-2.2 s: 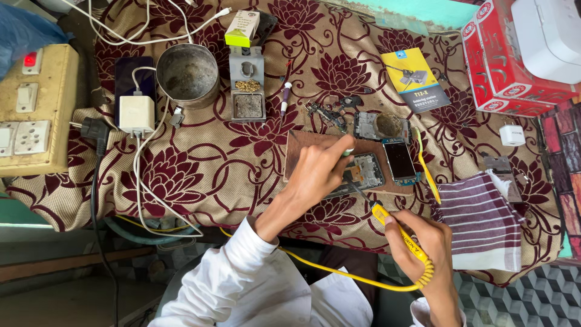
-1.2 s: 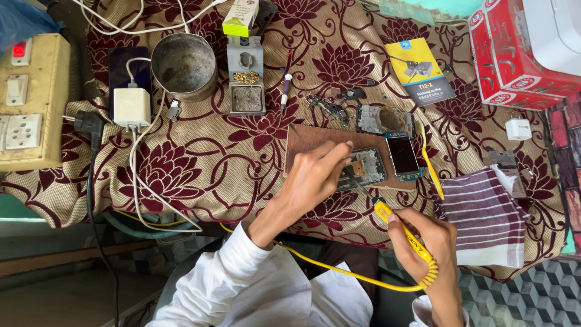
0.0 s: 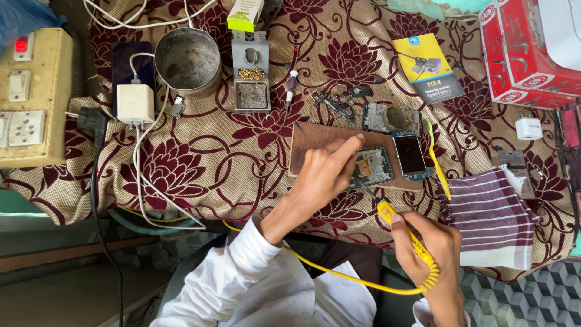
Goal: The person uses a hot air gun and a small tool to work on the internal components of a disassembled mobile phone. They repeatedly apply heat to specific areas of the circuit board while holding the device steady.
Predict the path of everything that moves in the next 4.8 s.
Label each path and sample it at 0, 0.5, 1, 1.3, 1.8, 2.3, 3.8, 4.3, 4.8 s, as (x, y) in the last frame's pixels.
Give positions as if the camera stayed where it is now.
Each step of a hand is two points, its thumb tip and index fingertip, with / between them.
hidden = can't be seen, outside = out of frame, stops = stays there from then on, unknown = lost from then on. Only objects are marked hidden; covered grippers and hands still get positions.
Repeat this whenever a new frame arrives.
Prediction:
yellow soldering iron: (401, 225) (393, 228) (394, 227) (398, 227) (407, 229) (400, 229) (417, 209) (425, 202) (418, 206)
small green-handled tool: hidden hidden hidden (353, 154) (343, 152) (342, 151) (343, 149) stops
left hand: (352, 158)/(360, 136) (353, 158)/(362, 138) (354, 158)/(362, 138) (352, 158)/(359, 139) (344, 154)/(349, 139) stops
right hand: (396, 217)/(399, 227) (386, 224)/(390, 217) (388, 222)/(390, 219) (393, 222)/(393, 217) (405, 220)/(406, 212) (397, 220)/(398, 216) (411, 209)/(408, 203) (422, 194)/(418, 205) (410, 206)/(410, 204)

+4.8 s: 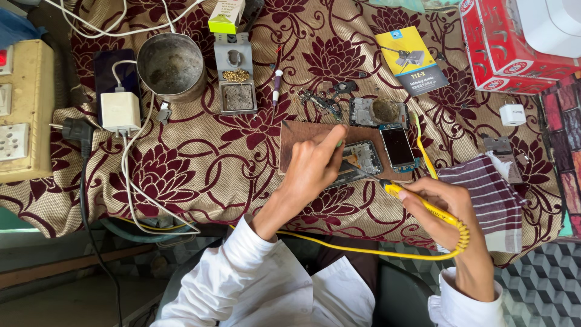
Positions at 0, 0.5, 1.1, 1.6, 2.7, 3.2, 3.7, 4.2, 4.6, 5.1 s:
yellow soldering iron: (412, 199) (412, 202) (411, 214) (408, 205) (404, 205) (400, 196) (408, 209) (413, 219) stops
small green-handled tool: (339, 144) (335, 139) (338, 132) (338, 132) (335, 145) (332, 143) (330, 139) (336, 142) stops
left hand: (337, 148)/(341, 134) (338, 140)/(337, 132) (338, 134)/(339, 123) (337, 136)/(341, 123) (338, 148)/(340, 135) (336, 150)/(334, 138) (333, 145)/(332, 134) (340, 148)/(338, 136) (342, 149)/(344, 135) (340, 147)/(338, 136)
right hand: (404, 199)/(404, 197) (407, 197)/(408, 206) (407, 207)/(405, 207) (401, 195)/(403, 199) (398, 195)/(400, 198) (395, 187)/(395, 186) (403, 200)/(406, 200) (409, 210)/(410, 211) (408, 209)/(409, 214) (406, 212)/(408, 217)

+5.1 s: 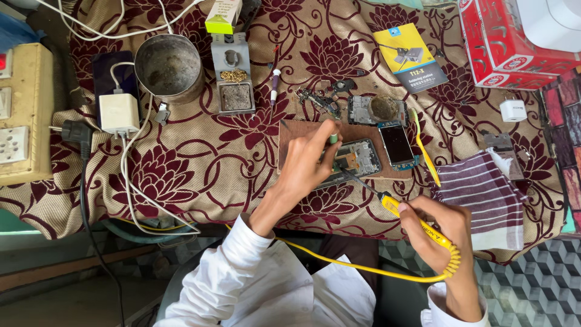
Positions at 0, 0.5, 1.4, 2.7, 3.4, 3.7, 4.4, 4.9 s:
yellow soldering iron: (407, 216) (407, 213) (399, 200) (409, 212) (406, 210) (409, 196) (401, 184) (404, 186)
small green-handled tool: (332, 140) (339, 143) (341, 146) (329, 145) (333, 148) (336, 149) (317, 140) (324, 160)
left hand: (337, 144)/(334, 133) (340, 148)/(344, 130) (344, 151)/(345, 134) (334, 148)/(331, 142) (336, 152)/(335, 140) (339, 153)/(340, 137) (320, 143)/(318, 134) (332, 165)/(328, 151)
right hand: (403, 209)/(406, 214) (404, 203)/(406, 212) (395, 192)/(399, 205) (406, 204)/(403, 208) (400, 206)/(402, 213) (405, 194)/(409, 205) (394, 176)/(406, 187) (396, 176)/(409, 188)

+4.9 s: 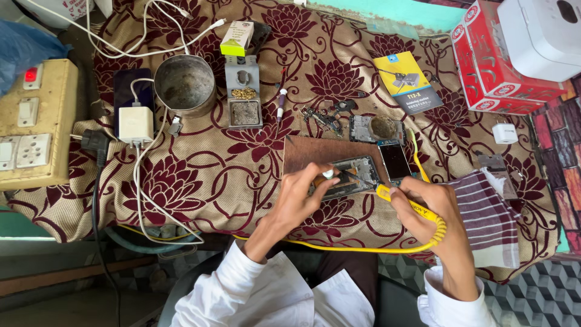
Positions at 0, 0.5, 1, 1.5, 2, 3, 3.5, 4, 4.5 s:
yellow soldering iron: (401, 202) (399, 209) (408, 214) (403, 216) (409, 205) stops
small green-handled tool: (325, 176) (322, 166) (323, 163) stops
left hand: (333, 181)/(329, 168) (329, 170)/(322, 160) (327, 167)/(321, 162) (328, 167)/(321, 161) (328, 167)/(324, 158) (328, 167)/(322, 160) (324, 165)/(321, 157) (327, 164)/(326, 153) (327, 164)/(326, 152)
right hand: (394, 192)/(406, 204) (392, 201)/(397, 207) (404, 207)/(405, 210) (398, 208)/(400, 215) (405, 200)/(404, 213) (397, 205)/(401, 210) (395, 204)/(399, 210) (398, 197)/(400, 207) (396, 202)/(397, 207)

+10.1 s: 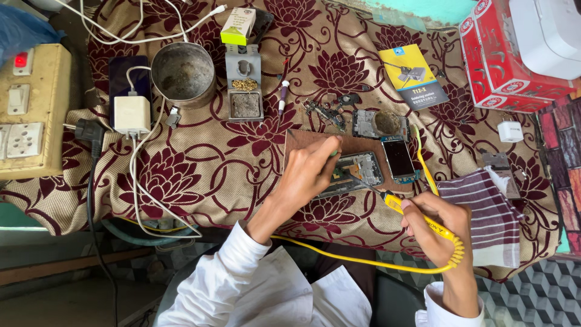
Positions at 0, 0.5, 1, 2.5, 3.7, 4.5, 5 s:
yellow soldering iron: (410, 213) (410, 205) (406, 201) (408, 189) (402, 185) (407, 183) (416, 182)
right hand: (406, 206)/(405, 214) (404, 198)/(407, 212) (396, 200)/(402, 204) (396, 190)/(401, 195) (387, 185)/(398, 193) (397, 177)/(404, 191) (408, 176)/(409, 185)

